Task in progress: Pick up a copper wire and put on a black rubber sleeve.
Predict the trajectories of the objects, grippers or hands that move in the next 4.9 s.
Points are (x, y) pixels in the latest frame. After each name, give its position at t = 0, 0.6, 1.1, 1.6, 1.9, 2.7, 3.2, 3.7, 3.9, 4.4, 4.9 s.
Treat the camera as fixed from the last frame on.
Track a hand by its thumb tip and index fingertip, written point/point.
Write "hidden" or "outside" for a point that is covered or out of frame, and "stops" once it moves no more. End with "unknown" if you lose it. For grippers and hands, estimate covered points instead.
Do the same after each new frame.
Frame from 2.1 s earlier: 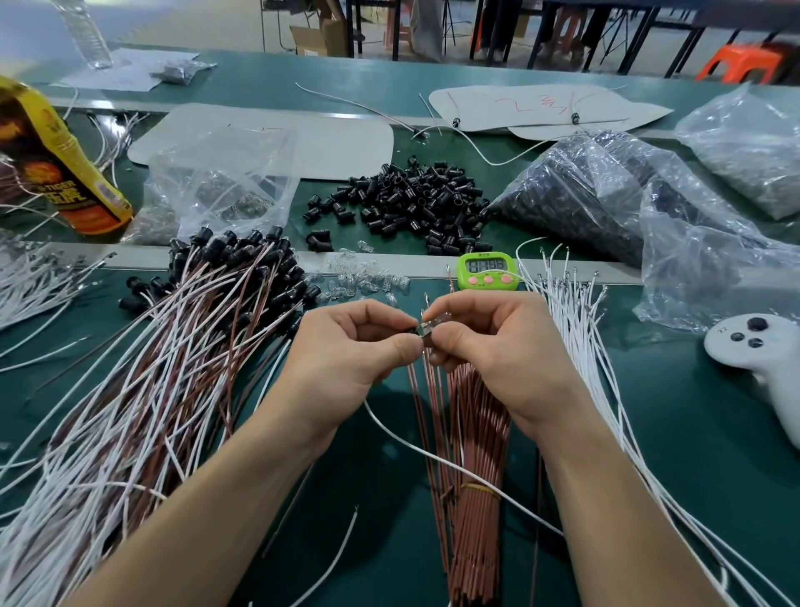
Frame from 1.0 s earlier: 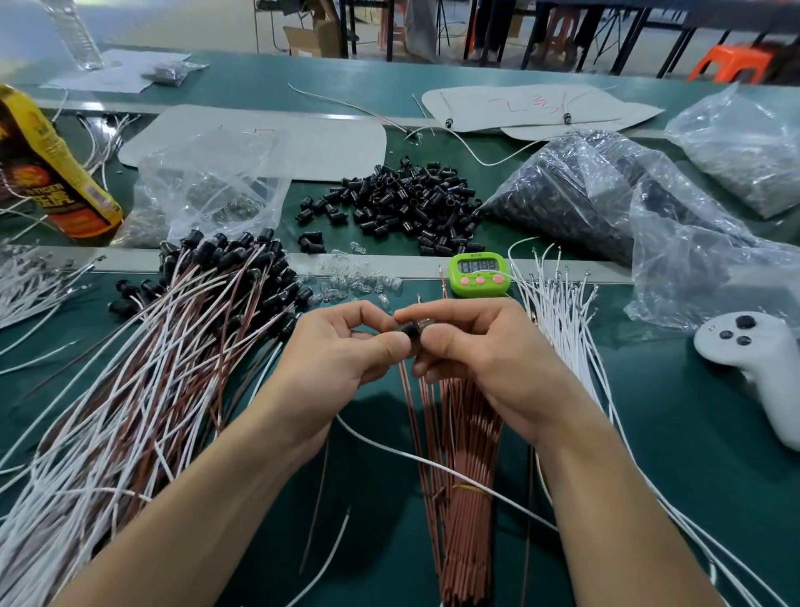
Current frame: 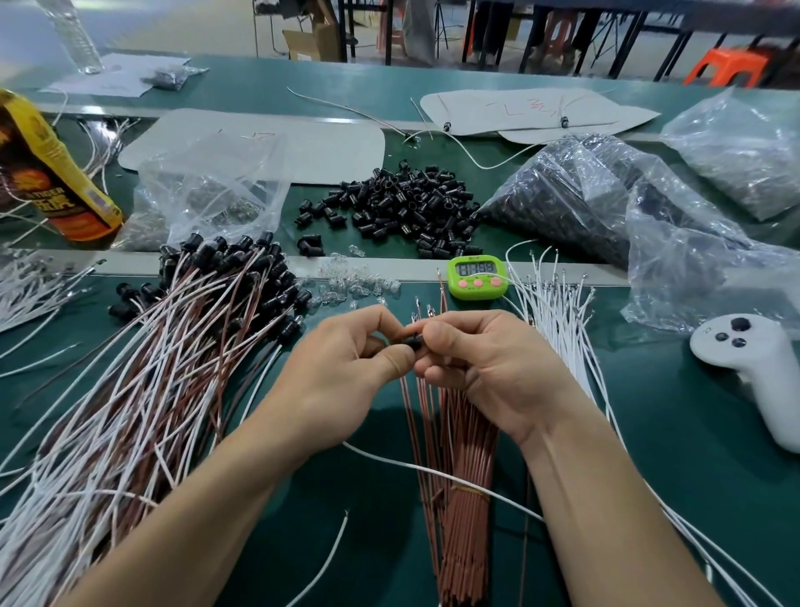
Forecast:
black socket with white and brown leads: (411, 343) (389, 311) (290, 277) (93, 336) (191, 357) hidden hidden hidden hidden hidden hidden
brown copper wire: hidden hidden hidden hidden hidden (441, 347) (475, 251) (467, 254) (473, 254) (449, 267) (443, 255)
left hand: (417, 346)/(412, 354) (387, 311)/(392, 328) (267, 209)/(274, 218) (156, 148)/(158, 162) (203, 265)/(200, 228) (437, 346)/(433, 368) (414, 295)/(415, 315) (417, 231)/(440, 229) (422, 247)/(442, 248) (385, 238)/(412, 247) (392, 287)/(379, 280)
right hand: (422, 329)/(403, 332) (412, 297)/(389, 315) (324, 351)/(308, 367) (42, 412)/outside (213, 380)/(186, 407) (462, 280)/(450, 303) (449, 275)/(444, 269) (425, 284)/(422, 290) (425, 290)/(420, 293) (410, 319)/(407, 308) (401, 304)/(404, 302)

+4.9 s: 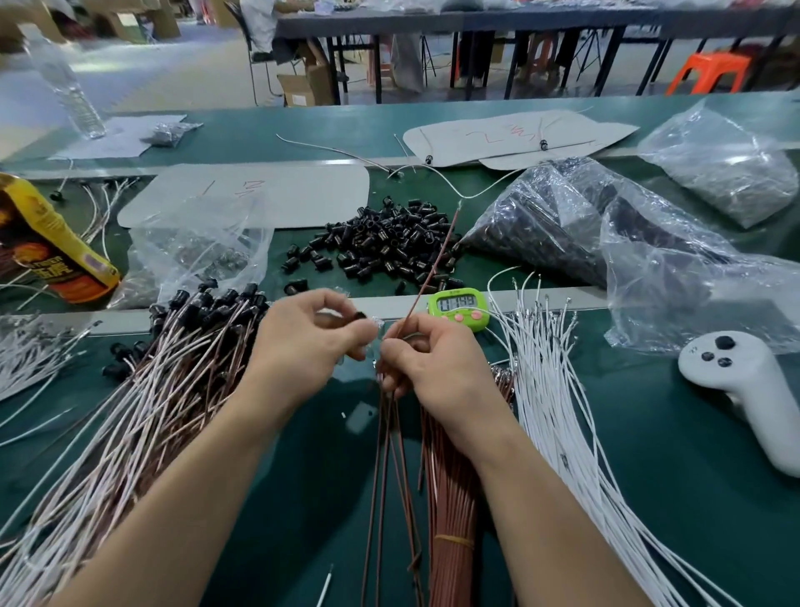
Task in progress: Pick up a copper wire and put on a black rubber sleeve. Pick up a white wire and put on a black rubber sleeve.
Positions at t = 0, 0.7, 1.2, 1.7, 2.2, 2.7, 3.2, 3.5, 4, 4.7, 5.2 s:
brown copper wire: (420, 295) (464, 295) (471, 302) (399, 326) (365, 358) (351, 453) (357, 460) (359, 460) stops
black rubber sleeve: (361, 319) (366, 369) (371, 368) (352, 358) (362, 355) (357, 364) (360, 365) (364, 361) (363, 381) (368, 383) (370, 385)
white wire: hidden hidden hidden hidden hidden hidden hidden hidden hidden (564, 417) (571, 379)
left hand: (373, 329)/(359, 324) (384, 386)/(372, 366) (391, 378)/(379, 360) (365, 361)/(372, 350) (355, 343)/(373, 334) (362, 347)/(366, 348) (355, 339)/(355, 335) (362, 350)/(360, 344) (363, 345)/(364, 343) (367, 350)/(367, 349) (369, 352)/(369, 351)
right hand: (383, 346)/(384, 345) (395, 330)/(402, 334) (382, 340)/(391, 346) (396, 329)/(391, 336) (367, 354)/(364, 379) (349, 376)/(350, 380) (356, 380)/(352, 372) (354, 370)/(353, 364) (500, 359)/(521, 377) (568, 346)/(568, 381) (543, 264)/(524, 282)

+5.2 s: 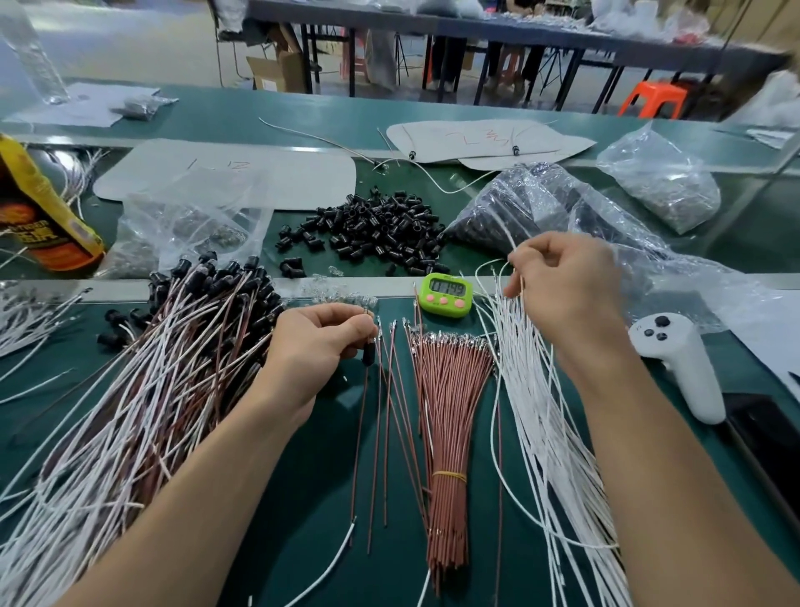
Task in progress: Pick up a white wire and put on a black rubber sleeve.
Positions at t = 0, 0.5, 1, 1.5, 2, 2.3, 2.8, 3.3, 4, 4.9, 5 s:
brown copper wire: (361, 423) (362, 421) (360, 419) (354, 415) (346, 414) (347, 415) (346, 413) (347, 412) (364, 418) (361, 424) (363, 424)
black rubber sleeve: (369, 353) (369, 352) (364, 348) (358, 347) (345, 345) (345, 345) (346, 346) (347, 345) (365, 349) stops
white wire: (545, 344) (423, 261) (377, 319) (373, 326) (374, 324) (369, 326) (373, 328) (370, 329) (430, 256) (425, 251) (426, 251)
left hand: (369, 323)/(369, 322) (368, 323)/(370, 320) (366, 317)/(366, 319) (361, 319)/(361, 318) (347, 316)/(345, 313) (349, 317)/(350, 312) (349, 317)/(349, 316) (349, 318)/(349, 316) (364, 318)/(364, 315) (371, 323)/(368, 321) (372, 324)/(369, 321)
right hand: (525, 248)/(509, 262) (417, 166)/(407, 159) (383, 260)/(386, 250) (359, 377)/(398, 361) (363, 393)/(369, 364) (371, 384)/(375, 370) (394, 366)/(407, 380) (372, 387)/(380, 370) (404, 292)/(406, 294) (398, 289)/(398, 301) (399, 290)/(399, 302)

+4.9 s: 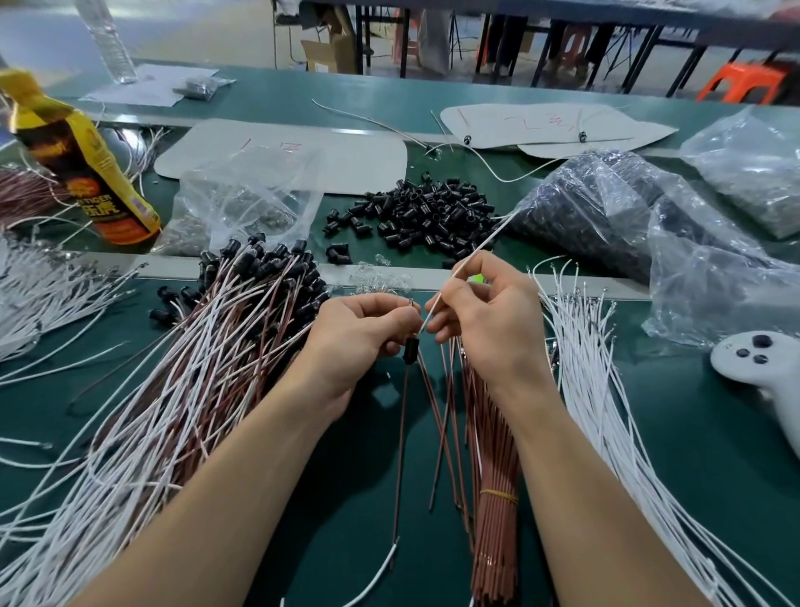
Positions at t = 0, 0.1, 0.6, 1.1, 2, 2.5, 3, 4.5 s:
brown copper wire: (402, 426) (405, 426) (402, 425) (405, 426) (410, 429) (409, 429) (412, 433) (372, 427)
black rubber sleeve: (410, 350) (412, 350) (412, 354) (415, 354) (416, 354) (415, 356) (423, 361) (400, 352)
white wire: (485, 243) (486, 242) (475, 248) (483, 244) (498, 247) (495, 244) (511, 250) (509, 289)
left hand: (419, 318)/(416, 316) (420, 319)/(417, 316) (419, 319)/(421, 319) (420, 323)/(422, 321) (424, 320)/(426, 320) (424, 323)/(425, 321) (432, 324)/(438, 323) (415, 317)/(405, 307)
right hand: (451, 283)/(451, 296) (452, 284)/(452, 297) (447, 292)/(447, 301) (449, 292)/(449, 304) (457, 289)/(458, 300) (449, 296)/(453, 304) (448, 303)/(451, 305) (418, 320)/(419, 339)

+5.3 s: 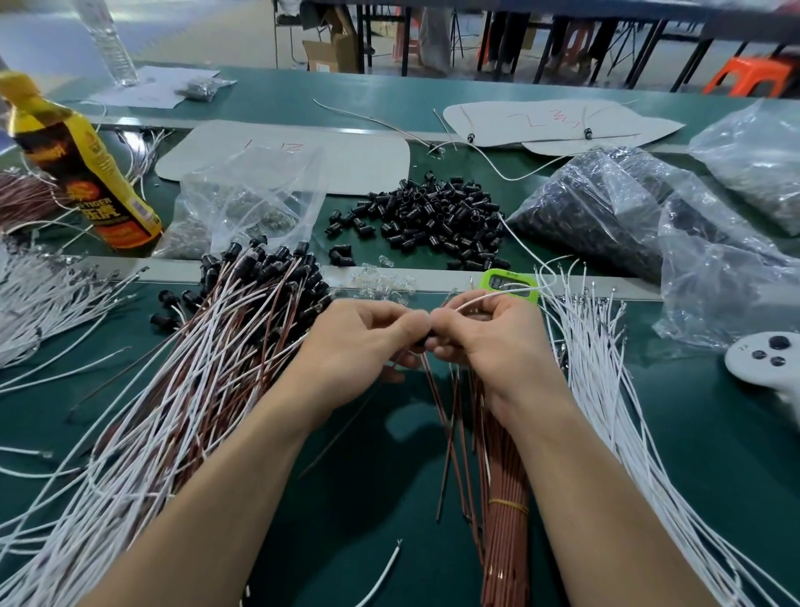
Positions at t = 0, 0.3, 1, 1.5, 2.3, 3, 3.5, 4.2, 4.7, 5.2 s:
brown copper wire: (370, 398) (374, 377) (376, 358) (376, 347) (378, 326) (385, 298) (389, 301) (382, 317) (387, 320) (392, 309)
black rubber sleeve: (421, 343) (432, 334) (435, 332) (434, 315) (430, 307) (451, 305) (435, 299) (424, 311) (424, 316) (432, 310)
white wire: (522, 289) (525, 289) (530, 291) (529, 291) (527, 294) (535, 298) (529, 299) (528, 303) (533, 308) (530, 298)
left hand: (423, 323)/(429, 332) (424, 354)/(431, 342) (428, 345)/(429, 324) (422, 319)/(428, 316) (431, 317)/(424, 300) (389, 291)/(396, 279) (436, 310)/(427, 299) (415, 316)/(416, 321) (418, 325)/(416, 328) (384, 290)/(397, 313)
right hand: (428, 319)/(439, 318) (438, 318)/(448, 321) (440, 314)/(451, 330) (450, 309)/(454, 319) (444, 302)/(442, 321) (458, 295)/(458, 310) (448, 290)/(447, 308) (433, 301)/(437, 322) (432, 305)/(435, 319) (444, 297)/(444, 315)

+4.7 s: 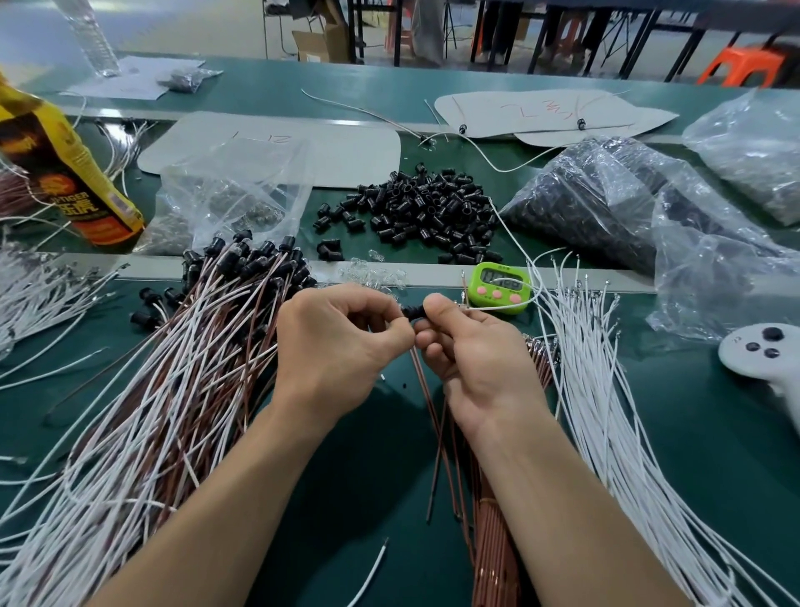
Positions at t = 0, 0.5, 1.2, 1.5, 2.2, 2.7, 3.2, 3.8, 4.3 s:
brown copper wire: (375, 315) (380, 304) (367, 324) (369, 318) (371, 317) (375, 317) (378, 311) (370, 325) (341, 318)
black rubber sleeve: (414, 312) (422, 305) (399, 315) (401, 310) (396, 310) (398, 313) (397, 307) (388, 306) (332, 254)
white wire: (525, 302) (522, 292) (521, 277) (523, 280) (520, 280) (525, 285) (521, 280) (446, 239) (363, 288)
left hand: (407, 321)/(405, 324) (372, 285)/(386, 309) (410, 325)/(414, 301) (409, 318)/(417, 292) (409, 321)/(415, 294) (407, 323)/(416, 300) (413, 313)/(416, 294) (397, 301)/(403, 288) (338, 257)/(336, 246)
right hand: (422, 300)/(425, 314) (434, 291)/(434, 310) (442, 291)/(435, 314) (441, 284)/(434, 312) (426, 297)/(426, 311) (417, 303)/(420, 322) (409, 295)/(411, 315) (385, 331)/(385, 350) (519, 364)/(547, 379)

